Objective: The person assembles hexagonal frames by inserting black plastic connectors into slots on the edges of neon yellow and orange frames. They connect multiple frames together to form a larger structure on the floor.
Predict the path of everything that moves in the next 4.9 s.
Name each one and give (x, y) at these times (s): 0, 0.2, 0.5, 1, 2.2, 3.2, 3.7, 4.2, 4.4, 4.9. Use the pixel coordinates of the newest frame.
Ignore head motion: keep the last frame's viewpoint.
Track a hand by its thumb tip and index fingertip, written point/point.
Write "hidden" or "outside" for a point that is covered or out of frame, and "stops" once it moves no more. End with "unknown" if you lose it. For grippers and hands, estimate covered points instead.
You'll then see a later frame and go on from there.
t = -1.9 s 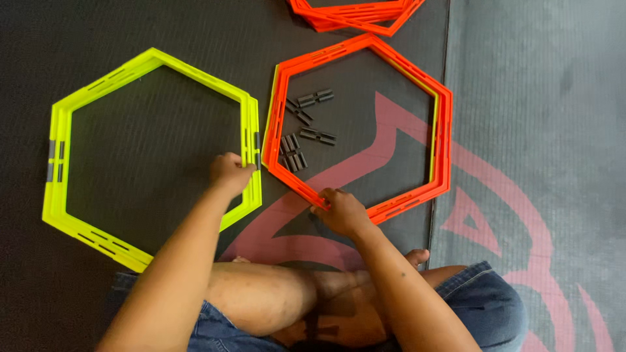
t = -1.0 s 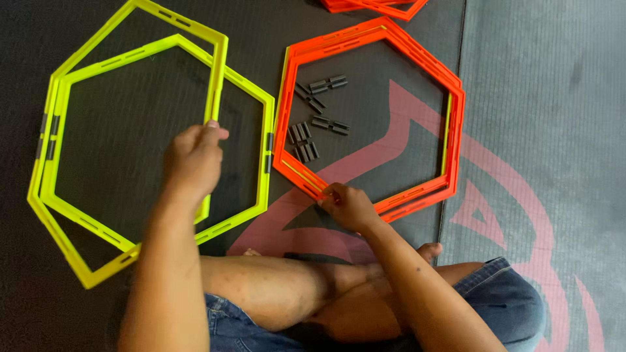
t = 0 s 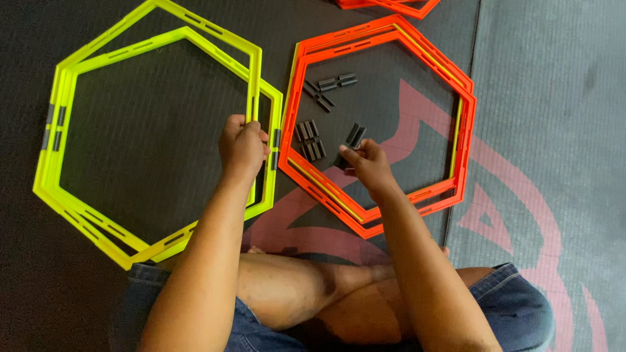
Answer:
linked neon yellow hexagon frames: (152, 134) (151, 133) (151, 136) (144, 136) (136, 136) (139, 135) (141, 137) (144, 136) (143, 138) (140, 141)
black plastic connector: (350, 146) (326, 145) (295, 151) (287, 175) (255, 137) (254, 132) (258, 137) stops
left hand: (256, 125)/(258, 125) (258, 125)/(260, 124) (249, 127)/(260, 125) (231, 128)/(239, 129) (256, 156)/(242, 128) (254, 116)/(254, 114) (262, 126)/(257, 127) (262, 132)/(259, 137) (259, 128)/(258, 135) (251, 133)/(261, 132)
right hand: (339, 148)/(349, 150) (322, 146)/(329, 145) (298, 152)/(294, 149) (288, 173)/(280, 167) (267, 133)/(259, 117) (252, 116)/(249, 122) (246, 114)/(246, 112) (253, 122)/(255, 109) (252, 114)/(257, 108) (255, 116)/(252, 116)

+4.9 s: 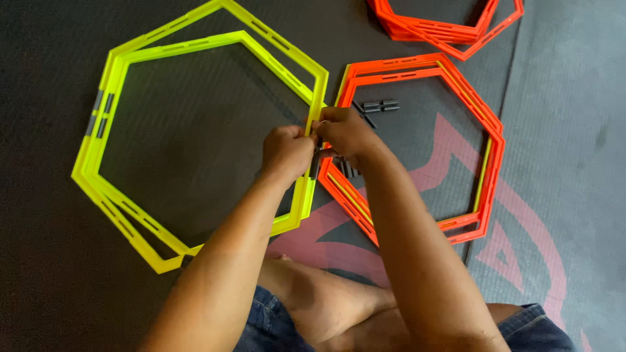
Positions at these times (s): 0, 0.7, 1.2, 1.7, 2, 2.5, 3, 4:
black plastic connector: (317, 152) (314, 153) (312, 155) (314, 154) (317, 152) (320, 151) (319, 156) (309, 174)
left hand: (314, 143)/(319, 143) (320, 148)/(321, 147) (313, 159)/(305, 154) (309, 165)/(302, 166) (317, 168)/(306, 174) (316, 172)/(312, 179) (310, 172)/(309, 184) (310, 178)/(306, 193)
right hand: (315, 127)/(310, 127) (316, 136)/(312, 130) (307, 131)/(309, 131) (312, 130)/(314, 130) (308, 156)/(303, 160) (311, 154)/(307, 160) (319, 148)/(321, 136) (305, 172)/(301, 171)

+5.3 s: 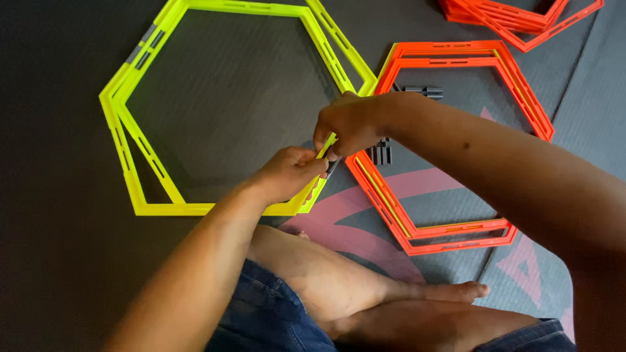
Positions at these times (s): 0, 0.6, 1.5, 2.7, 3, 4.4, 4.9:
black plastic connector: (334, 161) (335, 162) (334, 166) (332, 166) (341, 146) (336, 161) (337, 162)
left hand: (329, 164)/(319, 179) (330, 166)/(322, 179) (325, 176)/(318, 187) (324, 170)/(324, 176) (324, 146)/(335, 152) (336, 148)/(330, 159) (330, 144)/(323, 159)
right hand: (328, 157)/(324, 152) (333, 157)/(327, 155) (337, 159)/(329, 166) (319, 165)/(316, 158) (356, 82)/(352, 65) (339, 145)/(337, 135) (345, 146)/(339, 136)

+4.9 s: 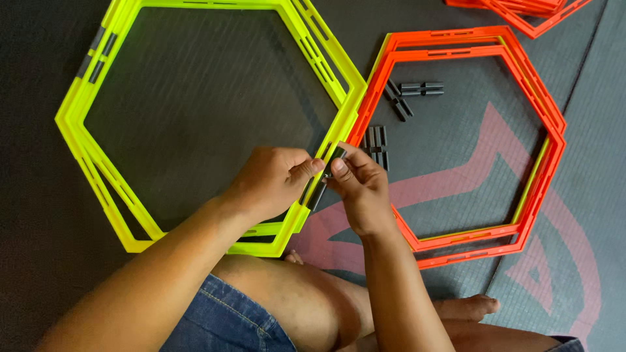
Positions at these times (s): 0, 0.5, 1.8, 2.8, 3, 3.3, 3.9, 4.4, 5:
linked neon yellow hexagon frames: (210, 115) (208, 116) (189, 121) (192, 116) (191, 118) (193, 117) (193, 120) (212, 125) (256, 143)
black plastic connector: (326, 179) (327, 174) (324, 180) (324, 176) (322, 179) (323, 176) (313, 182) (314, 172) (300, 120)
left hand: (317, 160)/(309, 176) (326, 158)/(331, 162) (325, 167)/(317, 183) (321, 166)/(322, 176) (323, 169)/(313, 181) (324, 166)/(322, 176) (322, 161)/(311, 171) (315, 197)/(302, 153) (304, 150)/(290, 142)
right hand: (335, 160)/(328, 148) (329, 152)/(322, 142) (326, 160)/(324, 152) (331, 148)/(317, 144) (330, 151)/(312, 146) (328, 149)/(310, 140) (338, 206)/(338, 218) (374, 240)/(376, 225) (372, 231)/(369, 219)

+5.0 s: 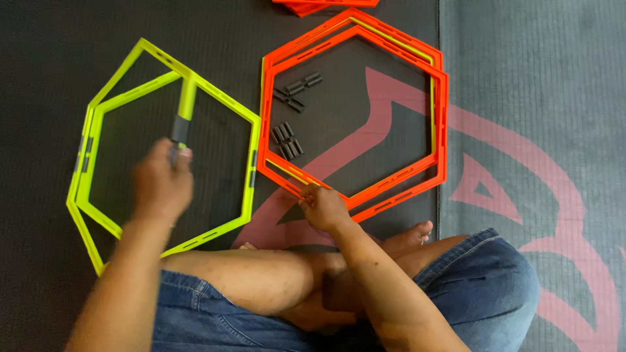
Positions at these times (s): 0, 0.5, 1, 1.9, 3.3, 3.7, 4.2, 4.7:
linked neon yellow hexagon frames: (152, 164) (127, 169) (128, 168) (113, 166) (109, 161) (119, 148) (118, 155) (106, 166)
single neon yellow hexagon frame: (348, 112) (348, 112) (348, 112) (348, 112) (348, 112) (348, 112) (354, 101) (361, 144)
black plastic connector: (179, 140) (95, 136) (162, 137) (138, 136) (155, 142) (166, 143) (167, 142) (156, 141)
bunch of orange hexagon frames: (355, 115) (354, 117) (355, 112) (356, 107) outside outside (354, 7) (354, 7)
left hand: (190, 158)/(183, 157) (95, 144)/(92, 134) (163, 137)/(158, 145) (139, 131)/(137, 144) (162, 139)/(156, 147) (176, 141)/(168, 147) (173, 136)/(168, 145) (160, 140)/(157, 148)
right hand: (304, 205)/(302, 197) (306, 206)/(312, 198) (319, 190)/(327, 183) (326, 185)/(339, 175) outside (350, 8)/outside (296, 171)/(307, 155) (294, 200)/(299, 211)

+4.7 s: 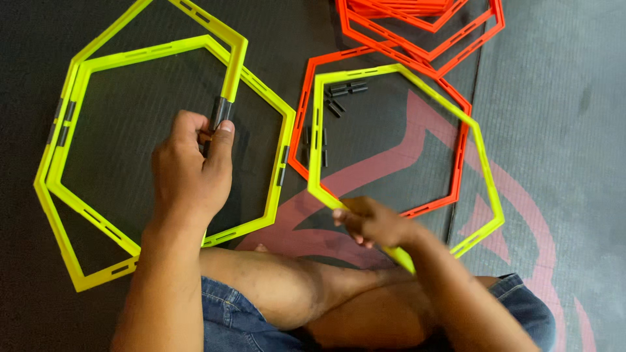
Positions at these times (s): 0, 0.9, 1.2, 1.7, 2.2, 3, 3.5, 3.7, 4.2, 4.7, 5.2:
linked neon yellow hexagon frames: (152, 142) (156, 142) (162, 140) (158, 142) (151, 142) (160, 131) (169, 136) (166, 132) (299, 108) (320, 123) (325, 142)
single neon yellow hexagon frame: (405, 168) (318, 157) (328, 166) (327, 178) (318, 181) (395, 160) (480, 136) (492, 131) (569, 158) (500, 177) (493, 147)
black plastic connector: (218, 123) (224, 124) (236, 136) (244, 140) (238, 149) (235, 88) (273, 145) (267, 130) (391, 117) (377, 116) (346, 136)
left hand: (227, 124)/(214, 131) (222, 130)/(225, 135) (251, 147)/(235, 141) (254, 154)/(236, 144) (257, 167)/(237, 147) (262, 99)/(239, 90) (286, 172)/(262, 154) (278, 157)/(259, 141) (397, 125)/(378, 122) (377, 106)/(372, 122) (343, 135)/(335, 122)
right hand: (335, 214)/(336, 226) (246, 254)/(267, 268) (247, 254)/(263, 268) (280, 204)/(276, 204) (252, 138)/(232, 121) (336, 223)/(326, 245) (367, 215)/(371, 229) (373, 212)/(379, 224) (417, 195)/(416, 210) (406, 197)/(400, 213) (366, 220)/(362, 229)

